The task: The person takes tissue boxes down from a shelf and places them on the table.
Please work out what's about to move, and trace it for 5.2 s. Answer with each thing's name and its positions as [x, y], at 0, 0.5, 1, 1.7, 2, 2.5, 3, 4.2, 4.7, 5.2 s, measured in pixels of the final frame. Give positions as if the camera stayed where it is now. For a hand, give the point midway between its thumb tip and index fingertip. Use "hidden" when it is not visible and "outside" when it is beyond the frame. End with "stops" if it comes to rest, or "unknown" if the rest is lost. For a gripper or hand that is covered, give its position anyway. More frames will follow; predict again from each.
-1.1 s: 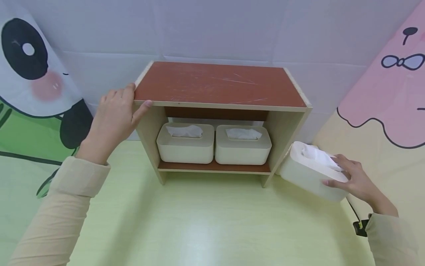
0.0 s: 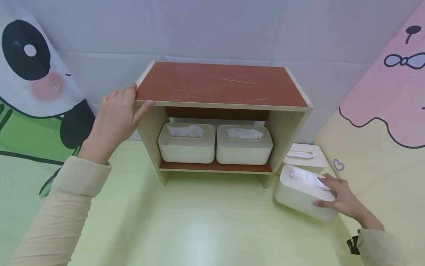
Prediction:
right hand: [310, 188] [305, 192] [304, 193] [307, 195] [307, 193] [307, 191] [308, 190] [285, 173] [268, 175] [251, 171]

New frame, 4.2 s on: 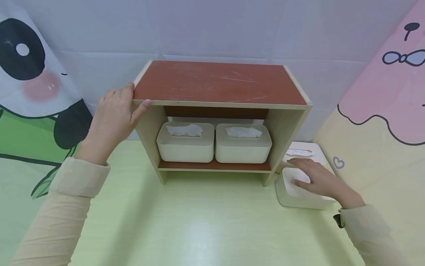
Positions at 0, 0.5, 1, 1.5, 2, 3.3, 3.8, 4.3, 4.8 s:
right hand: [284, 171] [267, 173] [250, 169] [238, 153] [231, 136] [231, 132] [233, 138] stops

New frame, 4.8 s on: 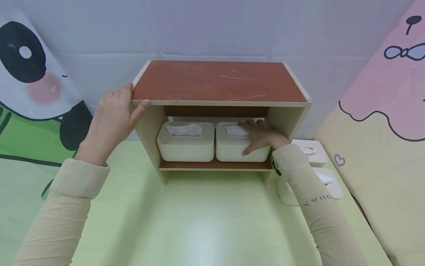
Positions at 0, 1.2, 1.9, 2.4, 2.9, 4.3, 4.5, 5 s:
cream tissue box: [243, 142] [243, 144] [246, 147] [247, 156] [250, 169] [246, 200] stops
right hand: [234, 138] [235, 140] [237, 146] [239, 155] [241, 169] [237, 200] stops

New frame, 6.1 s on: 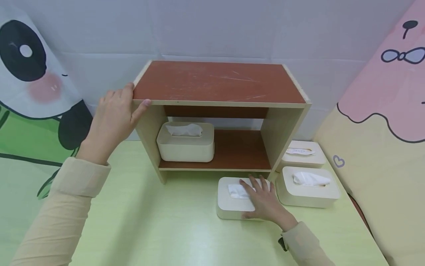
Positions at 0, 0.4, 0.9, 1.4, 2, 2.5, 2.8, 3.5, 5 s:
right hand: [235, 197] [232, 190] [229, 175] [223, 152] [210, 140] [196, 128] [189, 127] [184, 130] [184, 137]

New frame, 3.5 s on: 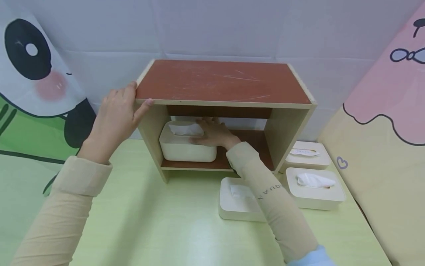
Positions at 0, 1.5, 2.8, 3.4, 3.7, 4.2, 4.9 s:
cream tissue box: [189, 141] [189, 141] [190, 142] [190, 144] [189, 148] [190, 158] [185, 175]
right hand: [187, 130] [187, 137] [187, 137] [187, 141] [188, 145] [189, 157] [184, 174]

